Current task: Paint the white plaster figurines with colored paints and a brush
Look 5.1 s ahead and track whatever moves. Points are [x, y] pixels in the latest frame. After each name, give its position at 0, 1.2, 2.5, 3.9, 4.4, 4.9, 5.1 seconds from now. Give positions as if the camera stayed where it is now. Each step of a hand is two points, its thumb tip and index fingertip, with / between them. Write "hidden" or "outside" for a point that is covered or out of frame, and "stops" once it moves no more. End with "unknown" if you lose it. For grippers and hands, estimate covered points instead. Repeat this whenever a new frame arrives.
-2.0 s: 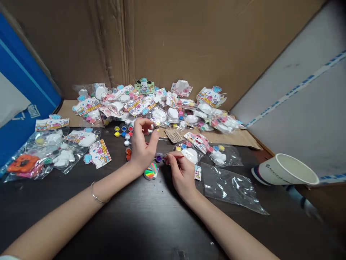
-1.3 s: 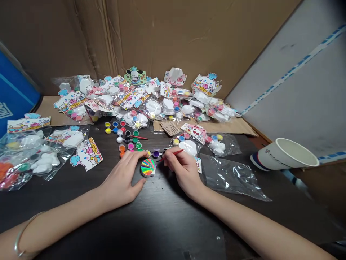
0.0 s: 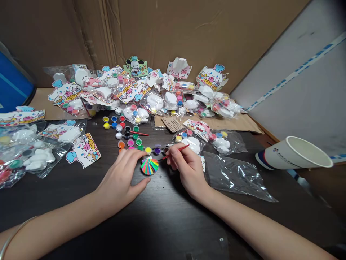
thin red paintbrush: [175, 152] [171, 152] [170, 153] [170, 155] [166, 159] [168, 148] [169, 149]
right hand: [171, 147]/[168, 157] [166, 146]/[165, 157] [165, 147]/[165, 159] [166, 150]/[164, 160] [166, 152]/[164, 163] [163, 146]/[160, 154] [165, 147]/[161, 156]

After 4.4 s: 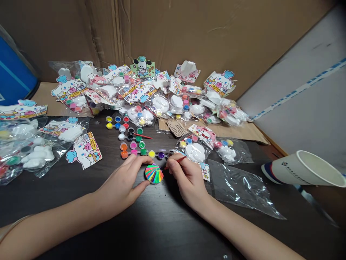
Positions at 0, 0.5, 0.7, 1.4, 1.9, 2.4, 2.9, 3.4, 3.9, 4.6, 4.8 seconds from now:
thin red paintbrush: [171, 165] [174, 154] [175, 155] [176, 160] [177, 161] [178, 161] [179, 163] [179, 165] [177, 166] [176, 168] [178, 169]
right hand: [171, 158]/[169, 170] [168, 151]/[165, 160] [170, 153]/[166, 161] [173, 156]/[167, 166] [173, 156]/[168, 168] [174, 157]/[170, 169] [175, 157]/[171, 170] [175, 160]/[172, 173] [174, 163]/[171, 175] stops

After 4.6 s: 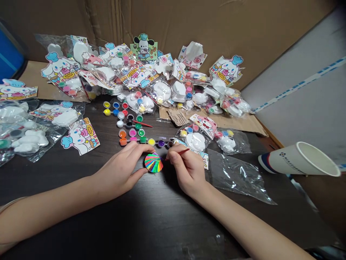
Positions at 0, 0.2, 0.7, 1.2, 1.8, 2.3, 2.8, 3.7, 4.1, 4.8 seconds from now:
thin red paintbrush: [176, 155] [178, 155] [187, 148] [175, 143] [179, 152] [176, 153] [172, 155] [172, 157] [174, 153] [171, 154]
left hand: [143, 164]/[154, 153] [143, 164]/[154, 153] [154, 177]/[153, 153] [146, 169]/[151, 153] stops
right hand: [173, 150]/[170, 162] [174, 151]/[170, 162] [180, 146]/[175, 156] [172, 140]/[168, 146] [176, 147]/[172, 158] [170, 149]/[169, 160] [168, 151]/[167, 164] [168, 152]/[167, 164] [170, 151]/[168, 162] [168, 151]/[167, 161]

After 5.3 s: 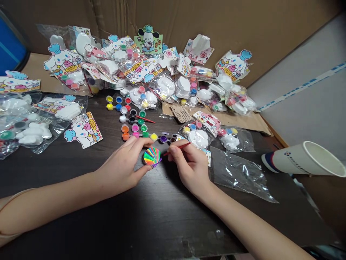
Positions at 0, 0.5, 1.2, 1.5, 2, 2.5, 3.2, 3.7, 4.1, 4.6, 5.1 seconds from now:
shell-shaped plaster figurine with rainbow stripes: [151, 157] [152, 156] [151, 156] [152, 156] [152, 158] [146, 151] [142, 159] [147, 164] [142, 160] [150, 164] [151, 174]
thin red paintbrush: [175, 149] [175, 149] [175, 149] [176, 149] [193, 143] [200, 140] [202, 135] [205, 139] [167, 141] [164, 142] [160, 141]
left hand: [148, 163]/[152, 146] [148, 162]/[153, 146] [147, 162]/[153, 146] [148, 162]/[153, 146] [146, 162]/[155, 147] [136, 149]/[151, 142] [137, 161]/[149, 147] [142, 166]/[152, 146] [139, 164]/[147, 139] [148, 170]/[153, 152] [151, 178]/[152, 162]
right hand: [171, 145]/[169, 156] [170, 145]/[169, 156] [171, 146]/[170, 157] [171, 146]/[169, 157] [189, 137]/[183, 148] [202, 135]/[192, 145] [200, 131]/[190, 137] [198, 135]/[189, 131] [142, 173]/[161, 128] [145, 171]/[157, 130] [150, 188]/[153, 132]

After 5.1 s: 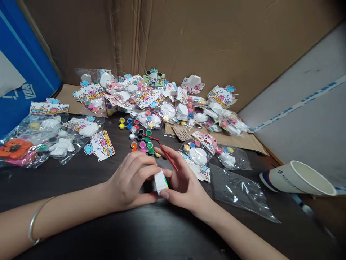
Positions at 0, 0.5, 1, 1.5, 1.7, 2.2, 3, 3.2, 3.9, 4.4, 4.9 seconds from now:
shell-shaped plaster figurine with rainbow stripes: [161, 182] [161, 178] [163, 191] [160, 184] [159, 183] [160, 183] [161, 182] [161, 183] [157, 178] stops
thin red paintbrush: [168, 155] [168, 156] [187, 151] [178, 152] [178, 153] [180, 153] [178, 165] [180, 167] [184, 170] [177, 175] [175, 175]
left hand: [160, 187]/[161, 172] [160, 185]/[160, 172] [158, 199]/[163, 183] [156, 194]/[158, 180] [155, 192]/[156, 179] [153, 193]/[156, 180] [157, 192]/[158, 178] [156, 192]/[158, 179] [156, 185]/[152, 179] [158, 186]/[152, 179] [158, 188]/[152, 179]
right hand: [161, 192]/[162, 148] [164, 188]/[162, 147] [184, 148]/[179, 152] [174, 151]/[171, 155] [173, 152]/[170, 156] [176, 151]/[173, 157] [175, 160]/[173, 174] [176, 161]/[175, 176] [176, 168]/[177, 175] [171, 171]/[171, 179] [170, 170]/[170, 180]

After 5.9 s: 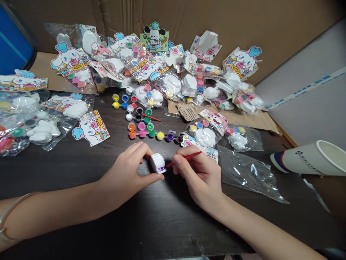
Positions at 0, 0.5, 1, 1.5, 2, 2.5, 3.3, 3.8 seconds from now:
thin red paintbrush: [182, 160] [183, 163] [190, 162] [186, 164] [186, 165] [183, 167] [193, 168] [187, 168]
right hand: [173, 156]/[175, 166] [179, 160]/[176, 169] [183, 160]/[181, 171] [180, 161]/[179, 172] [178, 163]/[177, 174] [180, 165]/[178, 176] [183, 165]/[180, 177] [179, 167]/[177, 178]

